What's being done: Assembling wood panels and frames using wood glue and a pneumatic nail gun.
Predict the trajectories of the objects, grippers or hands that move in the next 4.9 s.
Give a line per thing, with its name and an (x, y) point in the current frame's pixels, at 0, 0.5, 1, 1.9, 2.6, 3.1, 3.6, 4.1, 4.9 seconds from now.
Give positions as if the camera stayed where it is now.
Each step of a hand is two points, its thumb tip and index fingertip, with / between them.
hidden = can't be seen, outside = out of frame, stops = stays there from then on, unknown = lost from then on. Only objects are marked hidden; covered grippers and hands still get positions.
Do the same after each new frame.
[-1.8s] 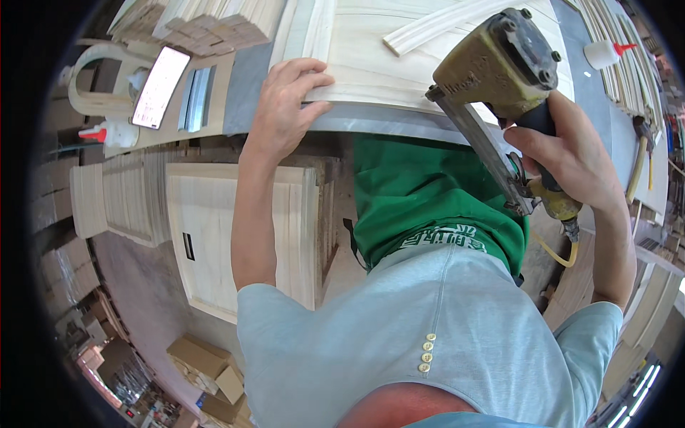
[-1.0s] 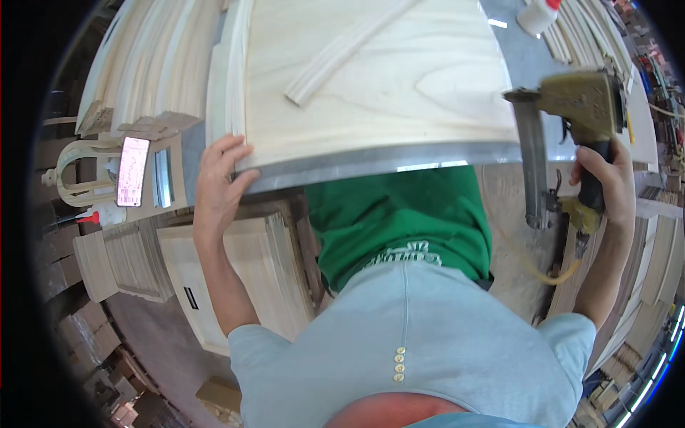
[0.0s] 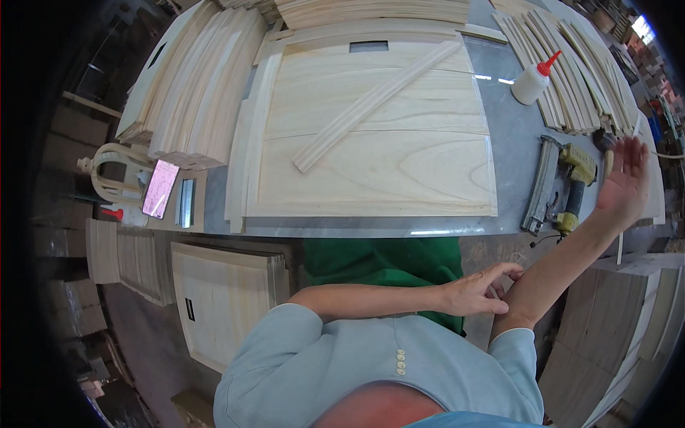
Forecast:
narrow wooden frame strip: (372, 102) (372, 102) (390, 87) (513, 106) (510, 114) (486, 100) (484, 114) (492, 141) (484, 132)
left hand: (503, 311)/(521, 275) (481, 308)/(491, 296) (396, 107)/(390, 84) (500, 110)/(497, 110) (432, 40)/(430, 32) (443, 49)/(445, 38) (483, 91)/(485, 82) (488, 81)/(485, 79) (476, 80)/(476, 73)
right hand: (644, 158)/(636, 141) (641, 137)/(630, 109) (553, 167)/(546, 151) (506, 184)/(524, 159) (505, 203)/(517, 179) (496, 186)/(509, 162) (487, 178)/(499, 155) (501, 211)/(514, 193) (512, 199)/(518, 186)

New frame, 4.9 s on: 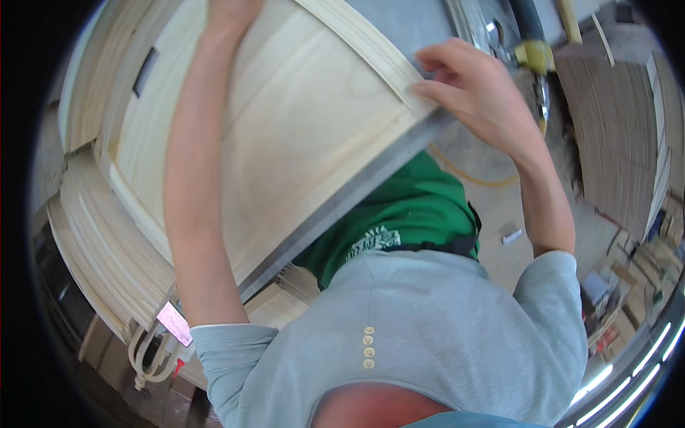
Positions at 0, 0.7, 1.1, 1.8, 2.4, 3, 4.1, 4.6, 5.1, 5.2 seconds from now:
pneumatic nail gun: (516, 24) (515, 4) hidden outside (576, 115) (536, 136) (527, 51) outside outside outside
narrow wooden frame strip: (337, 19) outside outside outside (383, 32) (375, 29) outside stops
left hand: outside outside outside outside (410, 99)/(427, 68) (416, 106)/(427, 74) (426, 115)/(420, 84) (437, 120)/(428, 87) unknown
right hand: (440, 76)/(438, 49) (525, 7)/(525, 13) unknown

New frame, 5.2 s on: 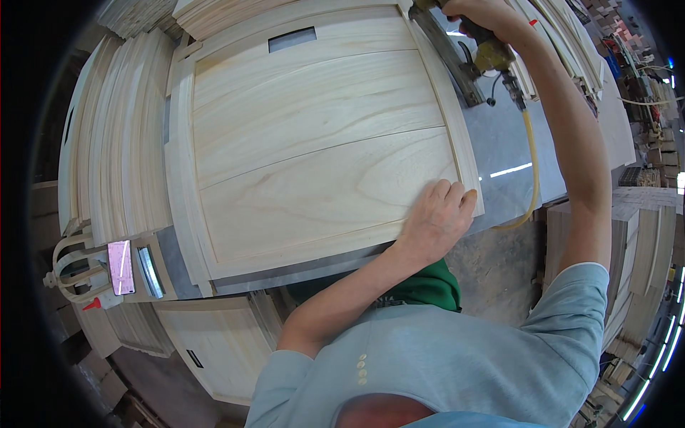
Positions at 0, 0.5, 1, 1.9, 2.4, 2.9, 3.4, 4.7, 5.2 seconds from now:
pneumatic nail gun: (466, 37) (482, 63) (494, 86) (520, 161) (526, 195) (544, 146) (533, 150) (542, 156) (542, 156)
narrow wooden frame strip: (446, 96) (446, 96) (446, 96) (446, 96) (446, 96) (446, 96) (446, 96) (167, 262) (204, 297)
framed wooden panel with slot: (319, 131) (319, 131) (319, 131) (319, 131) (319, 131) (316, 129) (305, 148) (207, 335) (241, 349)
left hand: (463, 219)/(469, 197) (463, 215)/(468, 195) (464, 215)/(469, 197) (463, 214)/(461, 199) (462, 211)/(458, 200) (354, 241)/(354, 222) (326, 257)/(320, 239) (233, 411)/(225, 417) (280, 403)/(280, 408)
right hand: (451, 11)/(451, 13) (466, 44)/(473, 47) (479, 70)/(486, 73) (511, 155)/(516, 153) (522, 205)/(527, 199) (553, 140)/(548, 144) (527, 154)/(527, 138) (234, 280)/(242, 262) (228, 303)/(223, 291)

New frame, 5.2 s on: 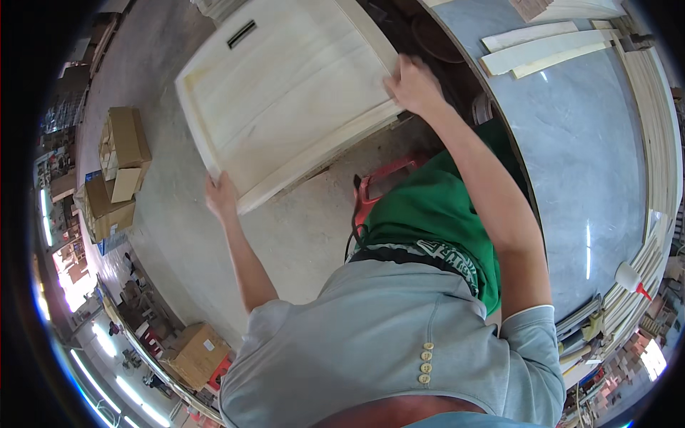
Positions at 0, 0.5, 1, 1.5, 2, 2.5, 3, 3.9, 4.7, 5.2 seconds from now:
narrow wooden frame strip: (369, 37) (358, 26) (388, 19) hidden hidden hidden hidden hidden hidden hidden
framed wooden panel with slot: (294, 96) (294, 83) (326, 61) stops
left hand: (218, 171)/(206, 172) (224, 172)/(217, 175) (333, 8)/outside unknown
right hand: (386, 71)/(400, 63) (383, 83)/(399, 81) (462, 124)/(467, 99) (578, 161)/(577, 152) (591, 163)/(585, 155) (625, 245)/(624, 245) (624, 219)/(626, 220) (509, 291)/(518, 272) (616, 270)/(616, 264) (672, 212)/(665, 214)

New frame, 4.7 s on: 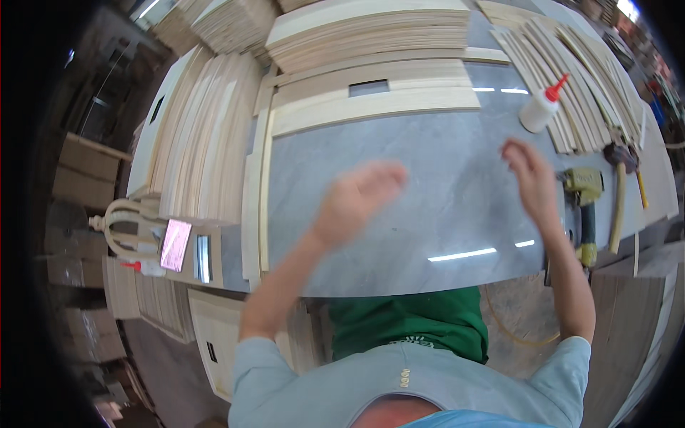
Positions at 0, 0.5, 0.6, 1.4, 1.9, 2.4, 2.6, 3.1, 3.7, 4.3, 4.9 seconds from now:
plain wide wooden board: (364, 11) (361, 10) (364, 10) (366, 128) (371, 142) (384, 231) (385, 234) (387, 222) (387, 227) (384, 235) (386, 222)
left hand: (390, 190)/(398, 176) (266, 42)/(264, 53) (269, 40)/(268, 50) (252, 180)/(253, 176) (273, 179)/(266, 186) (272, 275)/(265, 267) (281, 283)/(269, 273) (359, 287)/(343, 253) (366, 282)/(350, 248) (363, 286)/(349, 251) (352, 281)/(339, 250)
right hand: (506, 153)/(504, 144) (463, 6)/(468, 16) (466, 9)/(471, 16) (529, 129)/(529, 126) (502, 154)/(504, 152) (532, 241)/(535, 230) (526, 255)/(530, 243) (514, 247)/(521, 231) (497, 175)/(503, 162) (487, 188)/(496, 173) (566, 137)/(570, 132)

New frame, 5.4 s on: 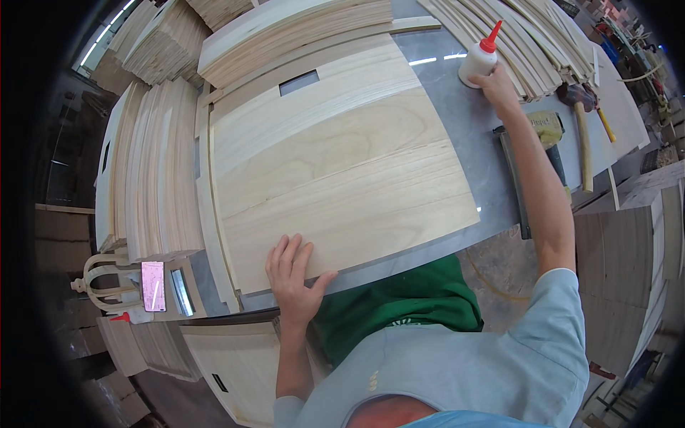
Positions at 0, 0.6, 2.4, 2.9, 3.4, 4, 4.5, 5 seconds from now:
white glue bottle with red nozzle: (478, 63) (367, 118) (239, 238) (233, 208) (223, 152) (227, 97) (227, 70) (252, 52)
right hand: (468, 75)/(484, 66) (381, 149)/(378, 97) (241, 235)/(239, 211) (234, 205)/(233, 186) (219, 150)/(223, 133) (222, 96)/(227, 83) (220, 70)/(227, 55) (245, 52)/(255, 35)

